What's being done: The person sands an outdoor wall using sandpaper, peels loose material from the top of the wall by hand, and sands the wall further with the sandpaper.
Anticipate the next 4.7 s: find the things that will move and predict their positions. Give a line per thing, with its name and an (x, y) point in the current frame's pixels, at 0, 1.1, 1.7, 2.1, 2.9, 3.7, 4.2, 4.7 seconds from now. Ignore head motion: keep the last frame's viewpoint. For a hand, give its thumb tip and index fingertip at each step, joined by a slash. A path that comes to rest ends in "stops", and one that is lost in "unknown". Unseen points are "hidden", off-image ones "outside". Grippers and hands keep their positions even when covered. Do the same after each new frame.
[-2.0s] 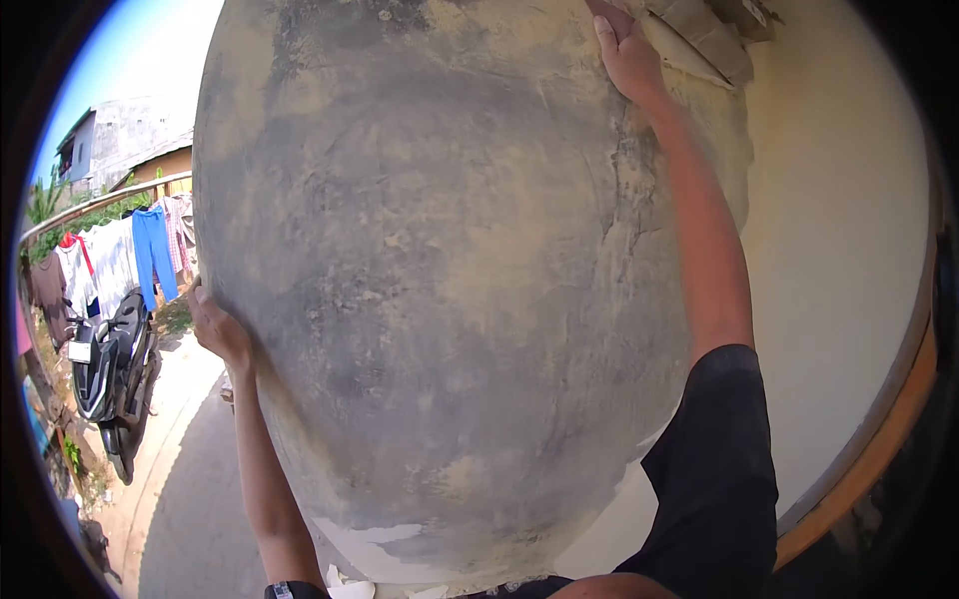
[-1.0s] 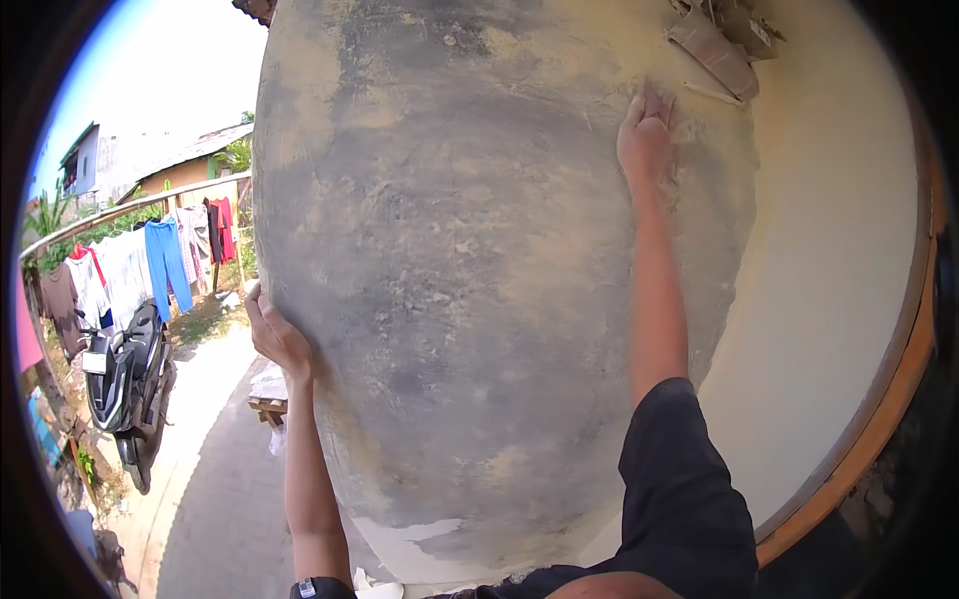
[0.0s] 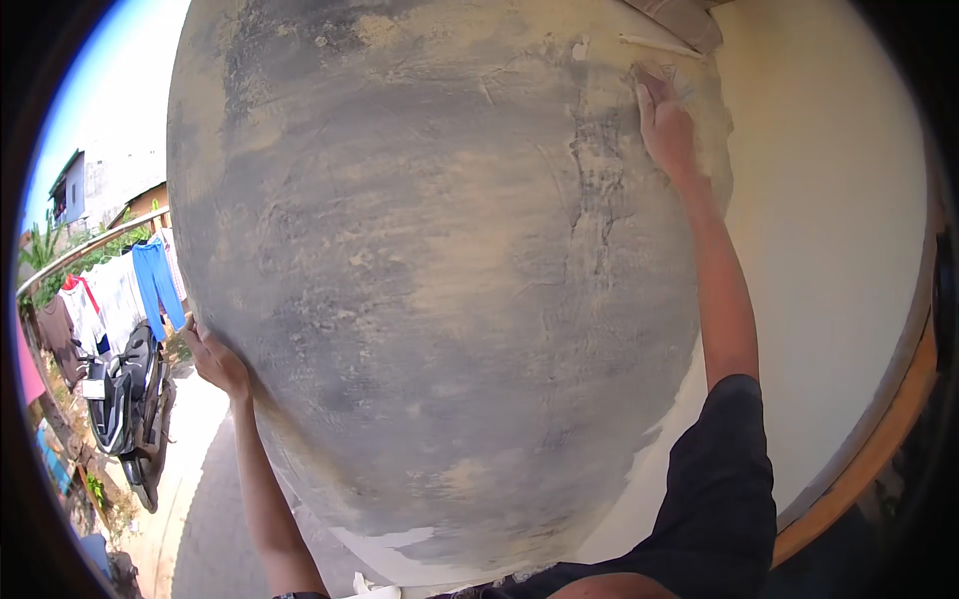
sandpaper sheet: (652, 79) (604, 72) (559, 56) (576, 45) (579, 31) (480, 45) (253, 137) (198, 196)
right hand: (649, 88)/(659, 74) (599, 100)/(597, 80) (539, 55)/(551, 73) (554, 62)/(566, 81) (564, 57)/(581, 75) (437, 65)/(459, 45) (249, 193)/(236, 164) (214, 220)/(204, 199)

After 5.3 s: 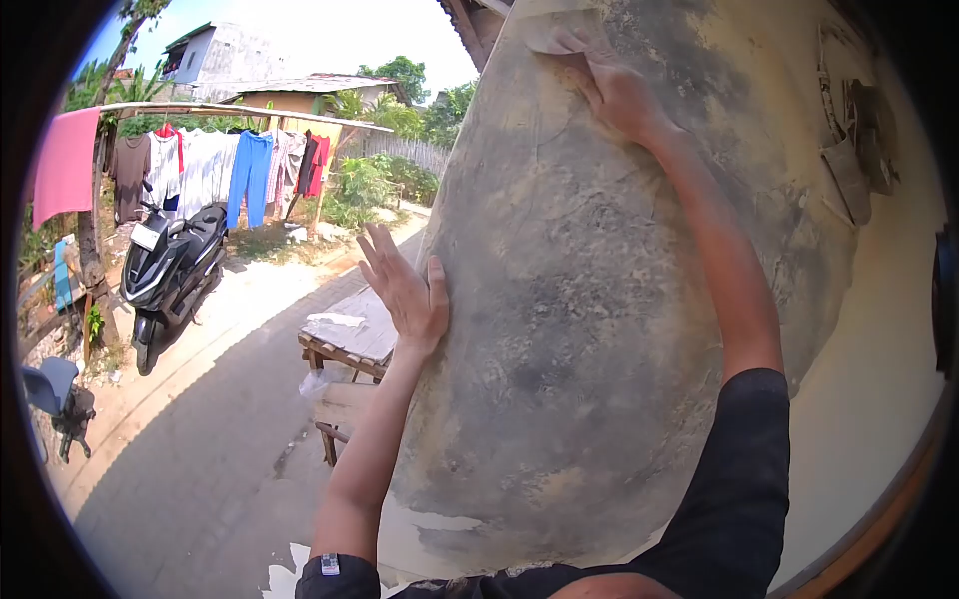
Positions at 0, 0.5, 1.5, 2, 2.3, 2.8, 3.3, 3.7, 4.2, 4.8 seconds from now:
sandpaper sheet: (563, 39) (558, 3) outside outside outside (664, 6) (725, 101) (451, 330) (418, 481) (435, 490)
right hand: (574, 70)/(567, 39) (562, 23)/(562, 3) (519, 31)/(518, 15) outside (516, 30)/(511, 21) (619, 21)/(628, 17) (713, 104)/(716, 127) (490, 332)/(472, 312) (437, 487)/(411, 478) (452, 485)/(427, 475)

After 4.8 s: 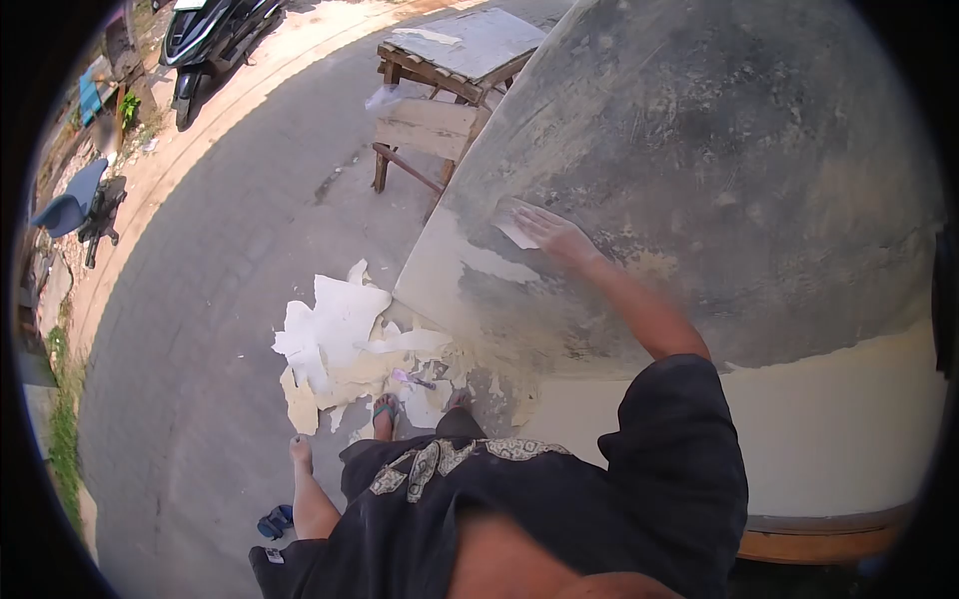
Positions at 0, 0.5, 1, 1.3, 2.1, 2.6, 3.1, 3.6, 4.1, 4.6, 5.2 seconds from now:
sandpaper sheet: (518, 223) (519, 85) hidden hidden (568, 188) (603, 228) (581, 217) (602, 227) (564, 184) (668, 216) (721, 323)
left hand: (304, 434)/(300, 434) (307, 419)/(307, 420) (301, 412)/(302, 413) (296, 404)/(295, 403) (703, 57)/(704, 4) (733, 78)/(729, 16) (729, 81)/(725, 17) (730, 76)/(724, 12) (729, 86)/(737, 27) (731, 91)/(737, 30) (723, 87)/(736, 35)
right hand: (539, 224)/(516, 202) (506, 127)/(516, 96) (206, 231)/(204, 204) (153, 233)/(151, 215) (545, 207)/(564, 184) (578, 229)/(600, 214) (570, 232)/(589, 216) (581, 230)/(601, 215) (553, 206)/(571, 183) (665, 248)/(685, 241) (714, 306)/(722, 308)

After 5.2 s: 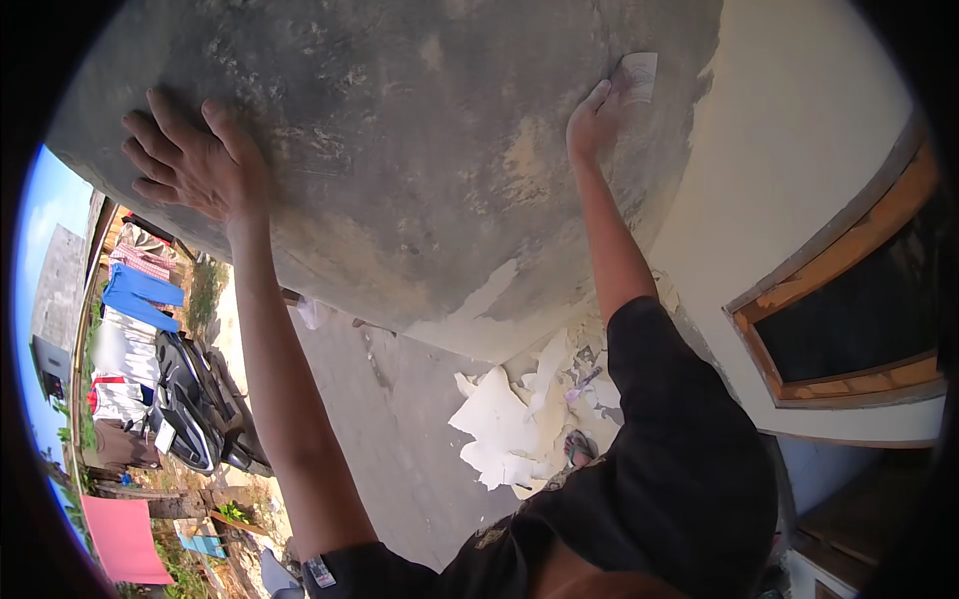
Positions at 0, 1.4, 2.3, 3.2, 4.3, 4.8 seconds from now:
sandpaper sheet: (634, 79) outside outside outside outside (367, 38)
right hand: (605, 83)/(614, 69) outside outside outside (339, 2)/outside (414, 71)/(384, 45)

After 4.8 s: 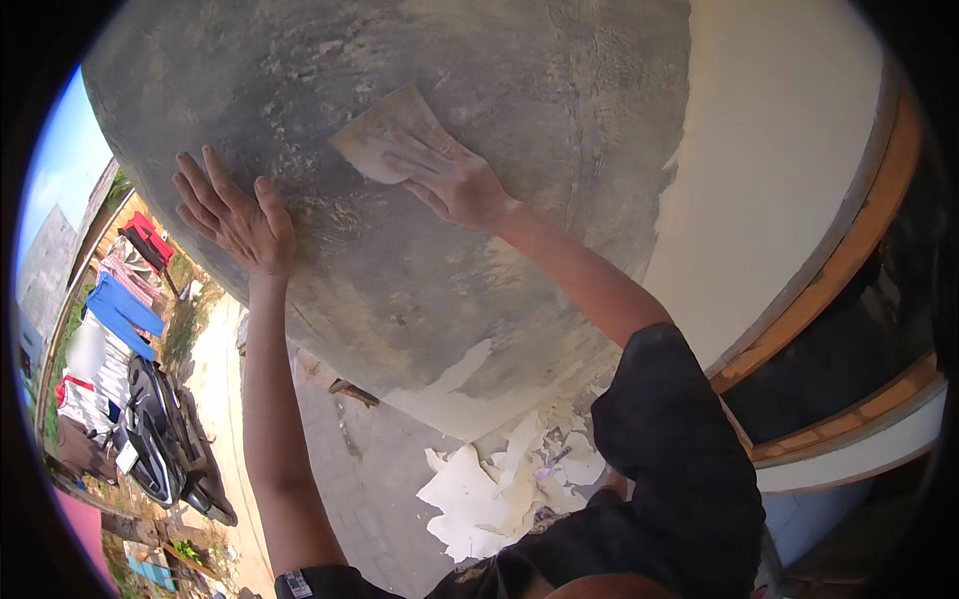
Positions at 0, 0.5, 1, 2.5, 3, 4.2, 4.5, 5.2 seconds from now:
sandpaper sheet: (388, 135) (431, 164) (438, 167) (401, 166) (386, 240) (409, 237) (405, 202) (433, 176)
right hand: (421, 169)/(400, 143) (460, 198)/(441, 176) (457, 207)/(440, 182) (395, 212)/(386, 184) (376, 289)/(371, 231) (388, 295)/(399, 230) (388, 284)/(403, 216) (400, 258)/(427, 192)

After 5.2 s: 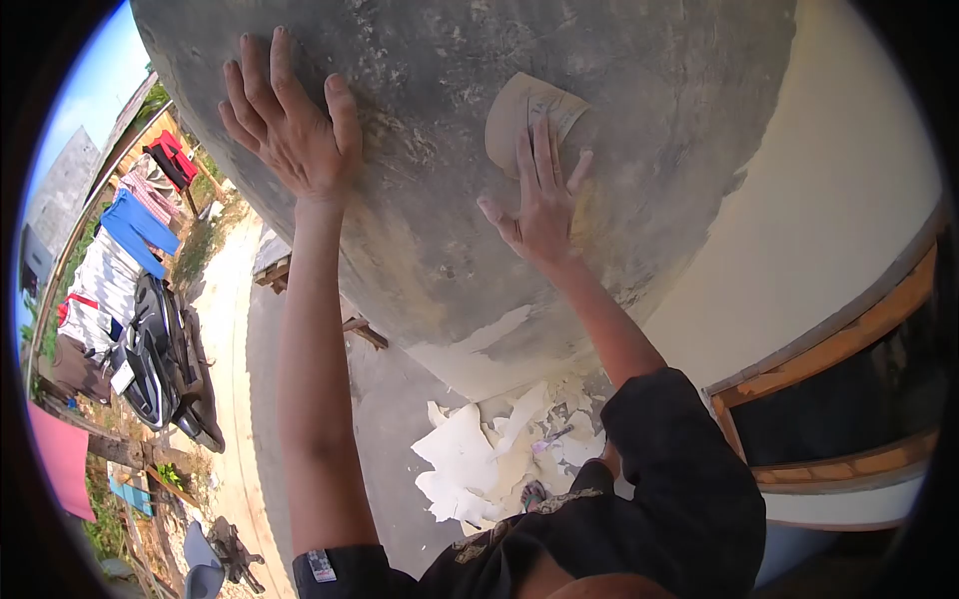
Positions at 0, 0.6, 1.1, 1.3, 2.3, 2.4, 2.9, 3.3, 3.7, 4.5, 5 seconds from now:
sandpaper sheet: (533, 123) (536, 85) (623, 39) (391, 159) (409, 15) (417, 15) outside outside (585, 56) hidden hidden
left hand: (337, 70)/(283, 29) (340, 71)/(284, 29) (324, 77)/(262, 34) (295, 88)/(224, 58) (350, 79)/(307, 23) (381, 81)/(368, 21) (474, 37)/outside outside (596, 81)/(570, 28) unknown
right hand: (479, 206)/(522, 139) (483, 166)/(529, 97) (512, 75)/(595, 44) (414, 221)/(409, 142) (406, 142)/(407, 33) (432, 137)/(421, 37) (517, 110)/(494, 45) (675, 346)/(670, 336) (692, 324)/(685, 319) (686, 357)/(682, 349) (688, 358)/(686, 353)

